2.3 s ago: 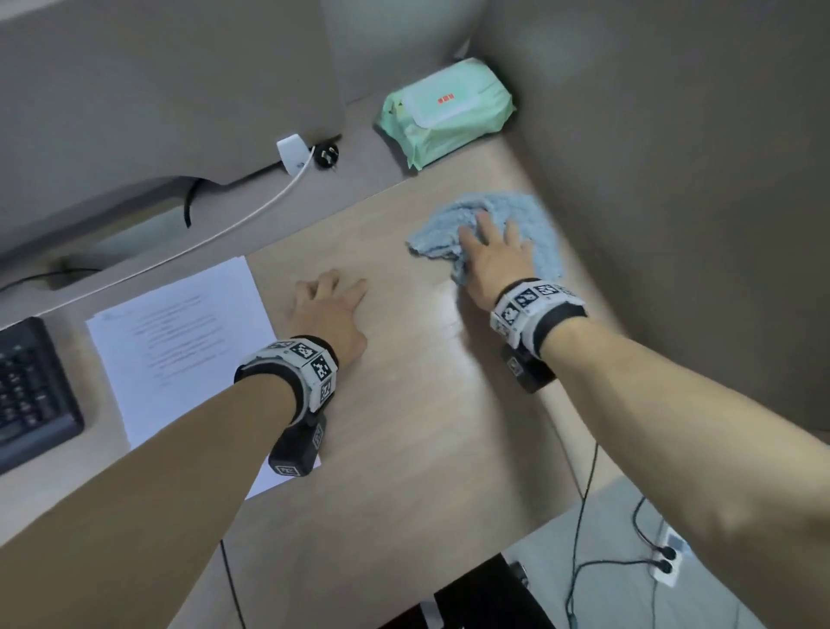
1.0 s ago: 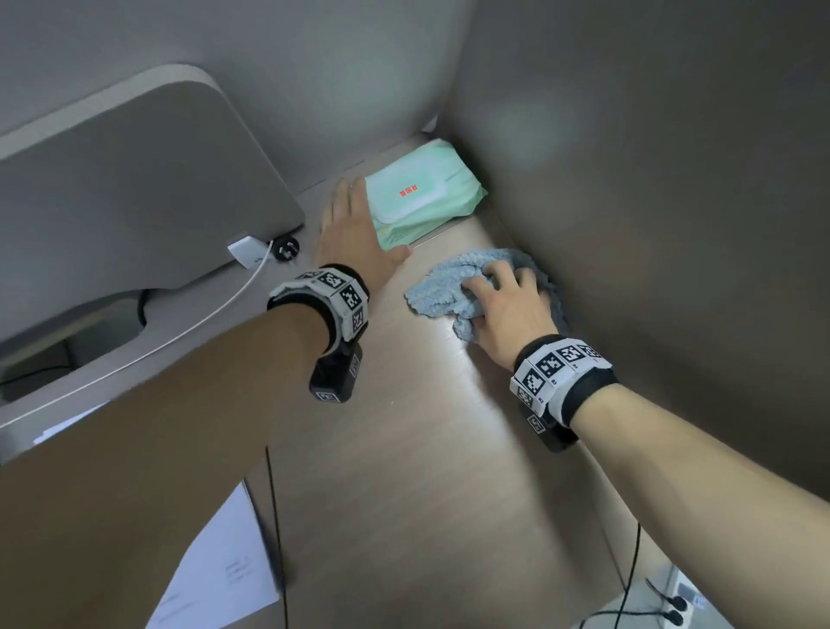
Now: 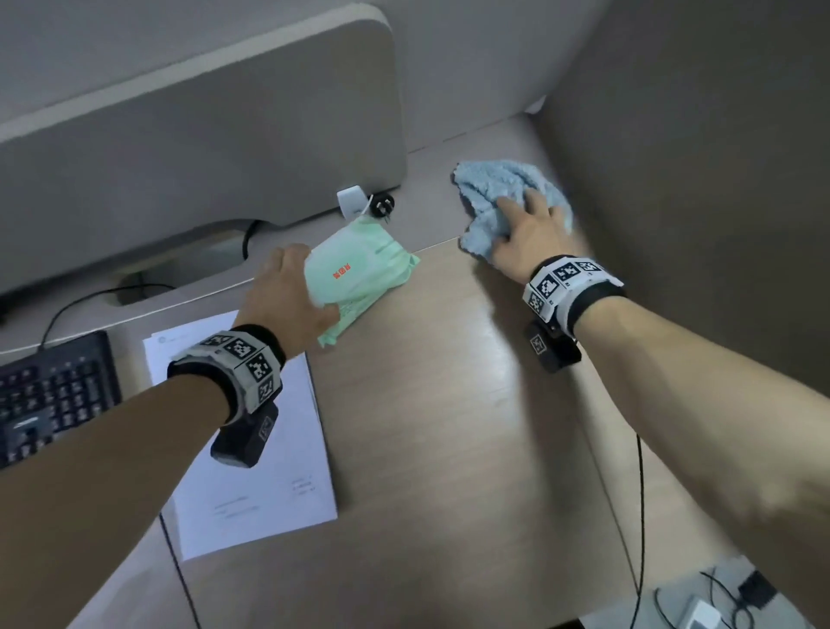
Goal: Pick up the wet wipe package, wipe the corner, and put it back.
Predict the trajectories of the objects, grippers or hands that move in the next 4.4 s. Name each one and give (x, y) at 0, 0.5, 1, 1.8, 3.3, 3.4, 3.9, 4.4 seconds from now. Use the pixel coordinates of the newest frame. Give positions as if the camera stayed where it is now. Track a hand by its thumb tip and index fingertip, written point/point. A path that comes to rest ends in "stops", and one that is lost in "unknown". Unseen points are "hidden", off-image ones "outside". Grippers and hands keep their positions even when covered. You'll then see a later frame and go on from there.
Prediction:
light blue cleaning cloth: (508, 201) (472, 261) (469, 176) (469, 193) (635, 242) (638, 240) (599, 274) (403, 428)
green wet wipe package: (355, 272) (336, 279) (341, 273) (344, 273) (529, 166) (529, 169) (503, 177) (503, 177)
left hand: (334, 311)/(309, 260) (323, 316)/(289, 266) (344, 300)/(312, 251) (348, 302)/(314, 252) (516, 193)/(502, 138) (514, 191)/(505, 139) (445, 246)/(446, 225) (339, 350)/(350, 327)
right hand: (503, 246)/(500, 208) (503, 259)/(506, 231) (486, 204)/(493, 172) (494, 232)/(486, 202) (563, 305)/(551, 277) (561, 305)/(551, 276) (582, 292)/(579, 255) (463, 379)/(446, 339)

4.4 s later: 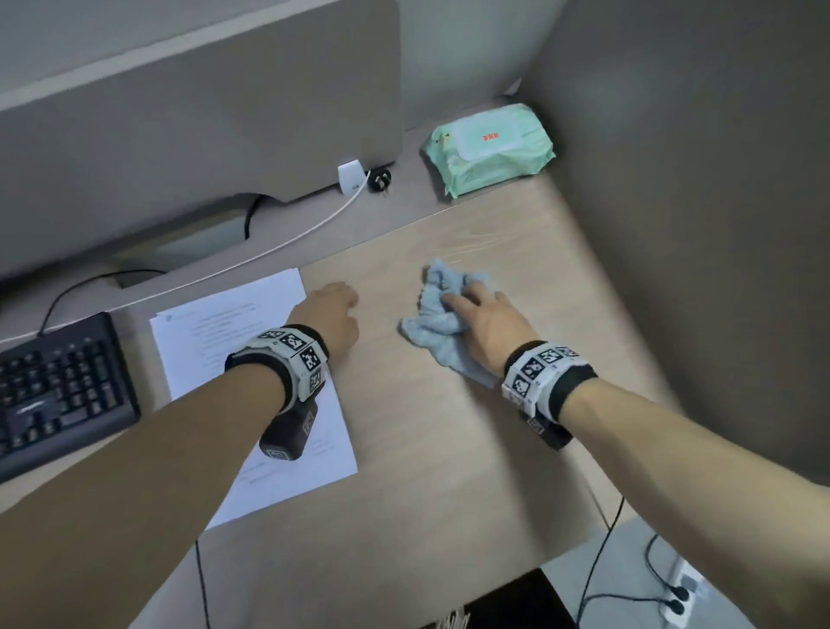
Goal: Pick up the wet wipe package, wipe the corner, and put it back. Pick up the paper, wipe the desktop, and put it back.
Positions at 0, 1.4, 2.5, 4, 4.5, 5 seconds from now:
light blue cleaning cloth: (445, 320) (412, 322) stops
white printed paper sheets: (253, 396) (269, 398) (202, 317) (396, 279) (544, 292) (543, 299)
left hand: (347, 317)/(355, 297) (207, 409)/(199, 421) (126, 358)/(127, 335) (332, 300)/(330, 285) unknown
right hand: (465, 337)/(446, 302) (319, 381)/(317, 374) (280, 302)/(273, 298) (474, 237)/(481, 239) (628, 260)/(627, 265) (609, 274)/(611, 280)

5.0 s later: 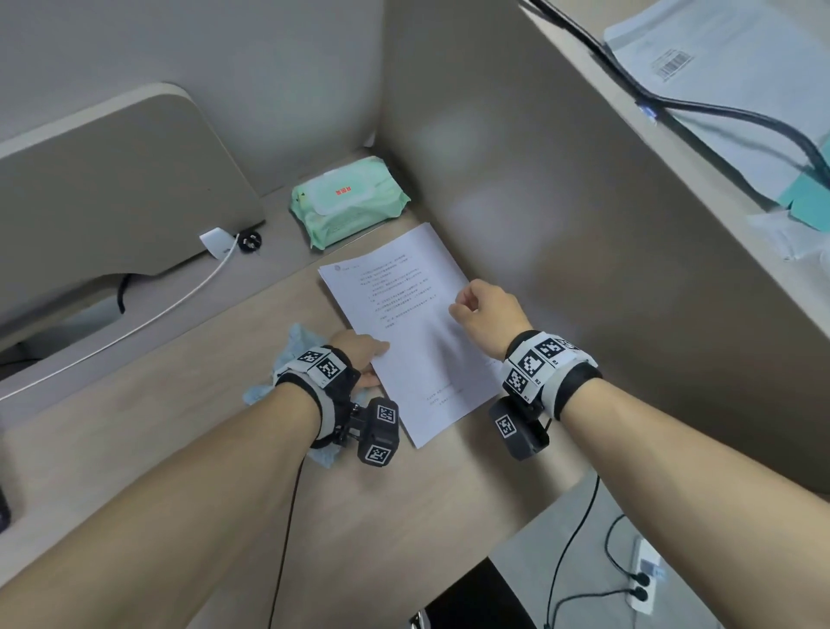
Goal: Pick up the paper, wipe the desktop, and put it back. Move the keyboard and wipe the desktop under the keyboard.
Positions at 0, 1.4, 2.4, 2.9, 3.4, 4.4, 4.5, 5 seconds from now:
light blue cleaning cloth: (296, 359) (262, 359) (206, 359) (250, 346) (176, 407) (55, 620) stops
white printed paper sheets: (418, 331) (423, 353) stops
black keyboard: (4, 511) (4, 511) (4, 511) (4, 511) (4, 511) (31, 467) stops
left hand: (390, 348)/(380, 346) (136, 456)/(132, 408) (42, 506)/(53, 466) (20, 515)/(40, 480) (46, 518)/(55, 474) outside outside outside
right hand: (456, 304)/(461, 308) (256, 403)/(245, 352) (178, 407)/(169, 361) (226, 399)/(212, 359) (142, 474)/(124, 423) outside outside outside

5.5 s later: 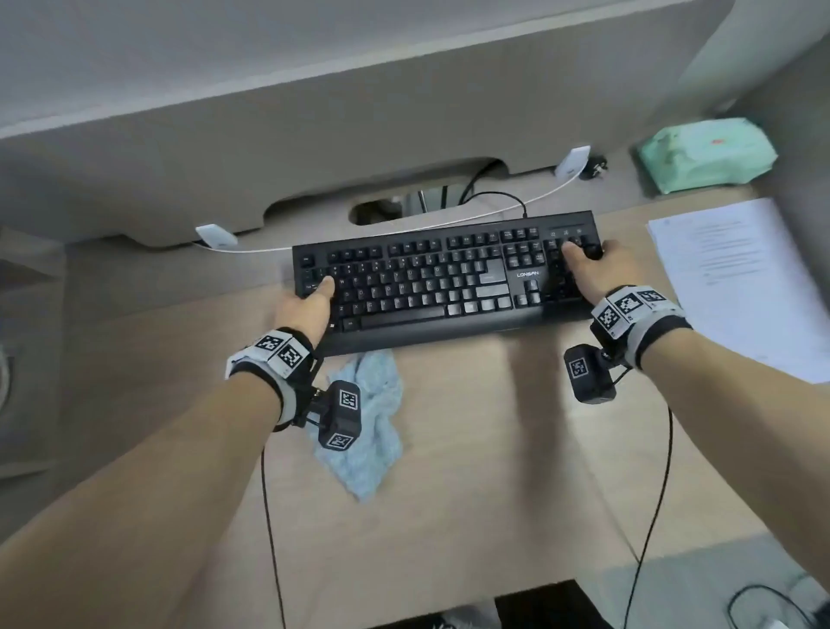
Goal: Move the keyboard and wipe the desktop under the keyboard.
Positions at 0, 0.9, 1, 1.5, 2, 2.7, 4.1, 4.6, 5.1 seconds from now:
light blue cleaning cloth: (366, 421) (366, 421) (366, 421) (366, 421) (353, 415) (420, 320) (273, 292) (218, 298) (134, 292)
black keyboard: (447, 280) (578, 287) (584, 286) (633, 255) stops
left hand: (328, 275)/(311, 299) (530, 270)/(500, 295) (525, 274)/(499, 295) (329, 323)/(317, 323) (233, 399)/(224, 370) (249, 388)/(235, 368) (134, 405)/(115, 387) (92, 428)/(77, 397) (94, 431)/(80, 396)
right hand: (566, 243)/(582, 264) (742, 239)/(772, 240) (722, 237)/(751, 234) (480, 289)/(494, 271) (356, 428)/(346, 392) (419, 358)/(413, 297) (259, 324)/(247, 274) (209, 331)/(185, 285) (135, 322)/(104, 287)

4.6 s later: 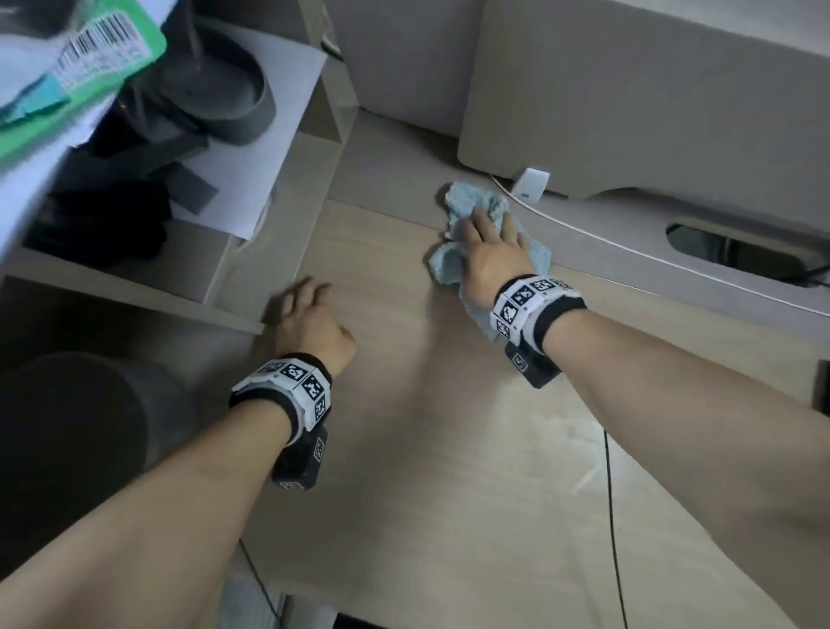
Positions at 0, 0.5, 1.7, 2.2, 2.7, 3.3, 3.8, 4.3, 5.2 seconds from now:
light blue cleaning cloth: (480, 246) (396, 196) (500, 241) (494, 262) (373, 253) (329, 361) (316, 429) (277, 481) (496, 458)
left hand: (334, 325)/(325, 282) (332, 328)/(326, 282) (330, 333)/(326, 286) (323, 332)/(320, 286) (263, 442)/(246, 410) (242, 474)/(228, 419) (214, 552)/(220, 512) (208, 623)/(207, 564) (285, 546)/(266, 495)
right hand: (469, 281)/(467, 220) (397, 231)/(382, 178) (486, 270)/(489, 218) (477, 284)/(485, 234) (365, 285)/(349, 237) (328, 390)/(303, 347) (314, 451)/(287, 406) (280, 505)/(244, 470) (480, 463)/(470, 414)

